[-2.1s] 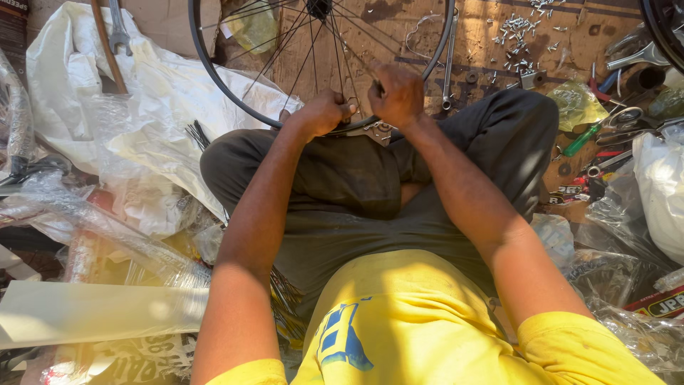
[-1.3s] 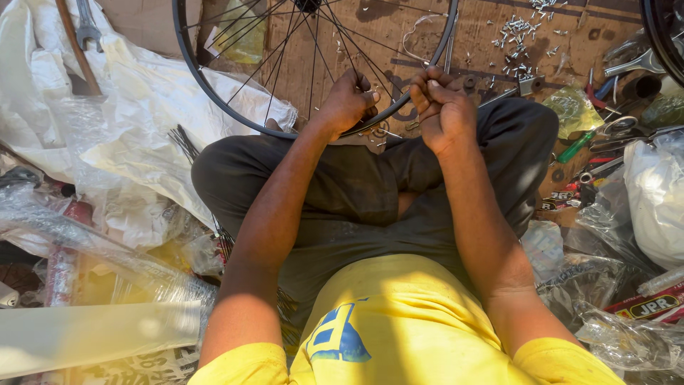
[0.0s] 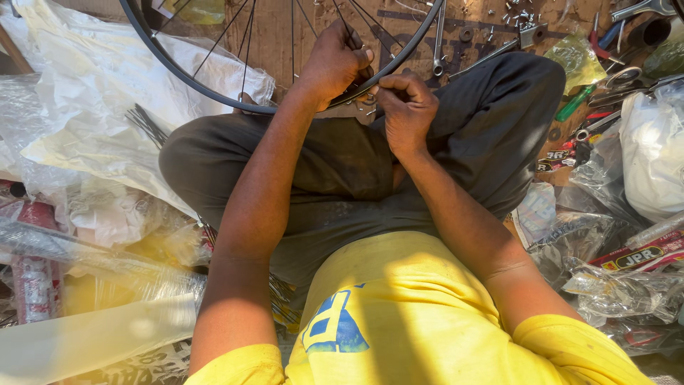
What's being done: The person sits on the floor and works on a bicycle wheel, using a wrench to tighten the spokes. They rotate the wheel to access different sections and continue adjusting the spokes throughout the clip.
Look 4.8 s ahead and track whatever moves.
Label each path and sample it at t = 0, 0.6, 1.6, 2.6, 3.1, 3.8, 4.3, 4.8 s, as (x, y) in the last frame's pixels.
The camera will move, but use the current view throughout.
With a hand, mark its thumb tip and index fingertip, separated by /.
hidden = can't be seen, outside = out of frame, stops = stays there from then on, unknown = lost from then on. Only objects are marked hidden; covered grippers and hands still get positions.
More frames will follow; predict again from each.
black spoked bicycle wheel: (283, 24) (283, 16) (296, 7) outside outside (288, 14) (287, 22) (282, 19)
left hand: (369, 48)/(356, 45) (371, 50)/(358, 43) (379, 53)/(365, 53) (390, 66)/(385, 60) (385, 68)/(383, 62) (387, 54)/(374, 55) (384, 63)/(372, 66) (375, 79)/(369, 81)
right hand: (376, 86)/(381, 84) (374, 88)/(379, 87) (379, 83)/(390, 78) (389, 85)/(398, 77) (385, 82)/(393, 75) (384, 78)/(393, 71) (384, 80)/(389, 75) (446, 48)/(450, 39)

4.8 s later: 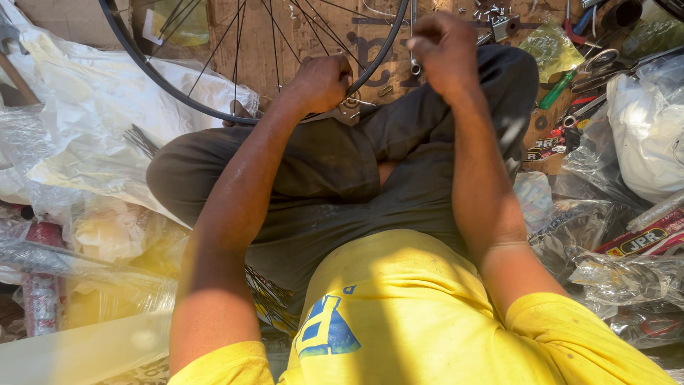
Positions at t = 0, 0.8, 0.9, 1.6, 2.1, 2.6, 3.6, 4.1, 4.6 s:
black spoked bicycle wheel: (256, 27) (257, 9) (269, 9) (259, 3) (269, 9) (260, 25) (263, 24) (261, 24) (268, 21)
left hand: (349, 78)/(344, 80) (328, 85)/(328, 80) (343, 77)/(343, 71) (341, 51)/(336, 43) (361, 47)/(356, 51) (358, 53)/(354, 61) (360, 54)/(355, 63) (357, 57)/(355, 65) (360, 59)/(349, 69)
right hand: (412, 43)/(414, 34) outside outside unknown

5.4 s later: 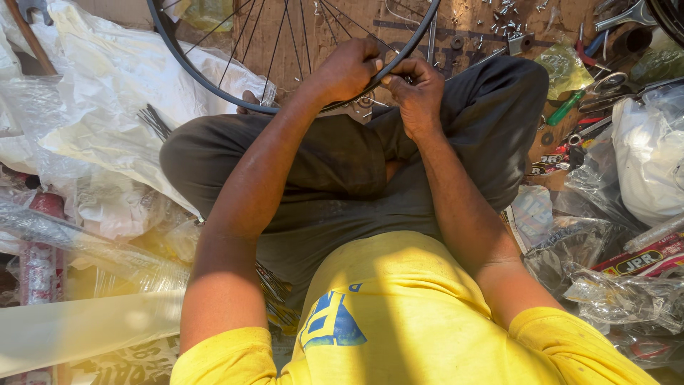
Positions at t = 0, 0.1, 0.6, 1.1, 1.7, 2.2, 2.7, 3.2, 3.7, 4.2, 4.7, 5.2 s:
black spoked bicycle wheel: (293, 21) (291, 19) (294, 22) (294, 29) (307, 52) (295, 54) (296, 45) (295, 48) (297, 45) (293, 47) (293, 41) (288, 40)
handful of small silver spoke nipples: hidden hidden hidden hidden hidden hidden hidden (393, 103) (395, 99) (399, 92) (404, 83) hidden
left hand: (384, 60)/(372, 69) (386, 55)/(371, 69) (387, 54)/(374, 68) (375, 52)/(381, 50) (319, 28)/(308, 26) (347, 71)/(343, 76) (371, 60)/(361, 58) (373, 59)/(362, 61) (374, 56)/(364, 58) (359, 51)/(349, 44) (365, 45)/(365, 49) (355, 38)/(366, 30)
right hand: (386, 76)/(390, 71) (386, 75)/(391, 71) (388, 78)/(392, 70) (387, 76)/(395, 70) (395, 83)/(400, 75) (394, 83)/(399, 74) (369, 91)/(375, 88) (374, 91)/(375, 87) (377, 89)/(377, 85) (373, 87)/(380, 84) (378, 80)/(388, 78) (381, 77)/(393, 73)

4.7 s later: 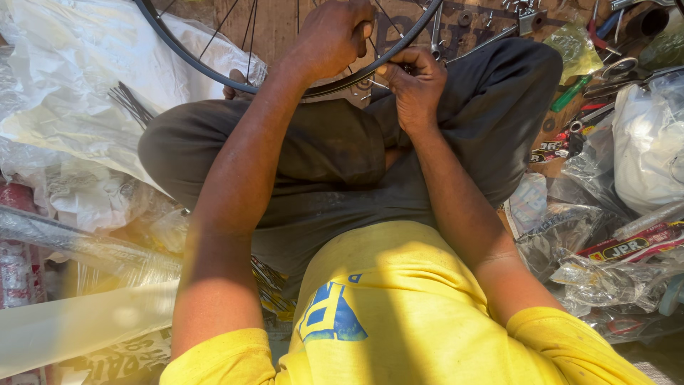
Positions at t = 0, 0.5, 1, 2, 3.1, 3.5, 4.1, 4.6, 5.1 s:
black spoked bicycle wheel: (286, 19) (282, 19) (291, 17) (289, 28) (288, 34) (285, 32) (285, 37) stops
left hand: (367, 25)/(367, 29) (357, 18)/(368, 8) (371, 46)/(373, 37) (383, 31)/(378, 29) (385, 37)/(387, 31) (394, 31)/(397, 35) (393, 37)/(400, 33) (396, 33)/(401, 31) (390, 32)/(395, 31)
right hand: (381, 66)/(392, 63) (386, 64)/(399, 59) (381, 60)/(390, 52) (397, 62)/(400, 61) (428, 49)/(424, 48) (430, 54)/(434, 49) (419, 51)/(419, 44) (417, 50)/(417, 45) (407, 46)/(413, 43)

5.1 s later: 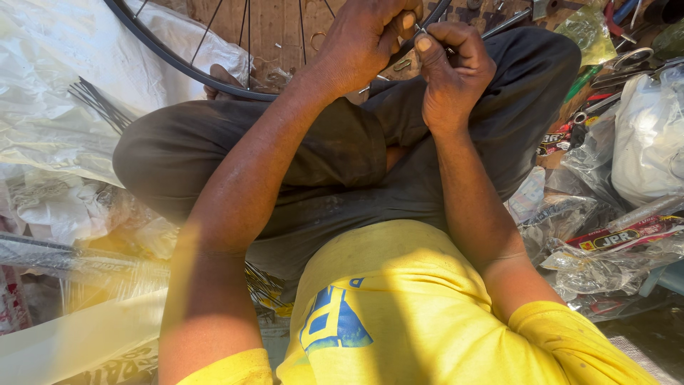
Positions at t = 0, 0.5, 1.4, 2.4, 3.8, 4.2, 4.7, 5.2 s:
black spoked bicycle wheel: (278, 21) (279, 21) (276, 19) (276, 15) (267, 9) (266, 10) (262, 0) outside
handful of small silver spoke nipples: hidden (434, 57) hidden hidden (417, 84) (409, 80) hidden hidden
left hand: (403, 17)/(409, 17) (403, 19)/(415, 11) (408, 20)/(409, 18) (398, 20)/(405, 19) (381, 33)/(381, 33) stops
right hand: (424, 38)/(431, 34) (456, 21)/(432, 34) (432, 23)/(435, 12) (417, 46)/(423, 47) (395, 64)/(397, 59) (389, 62)/(392, 60) (386, 64)/(387, 59) (387, 58)/(388, 54)

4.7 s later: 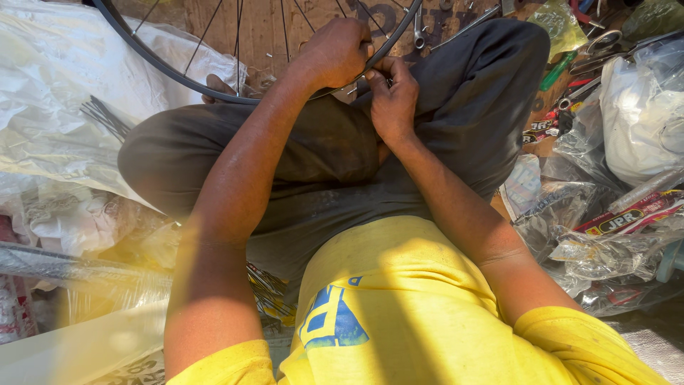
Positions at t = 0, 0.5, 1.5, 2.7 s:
left hand: (368, 47)/(364, 47) (367, 43)/(364, 45) (353, 18)/(353, 21) (376, 38)/(357, 46)
right hand: (373, 69)/(373, 66) (373, 63)/(374, 61) (376, 54)/(382, 46) (369, 68)/(373, 61)

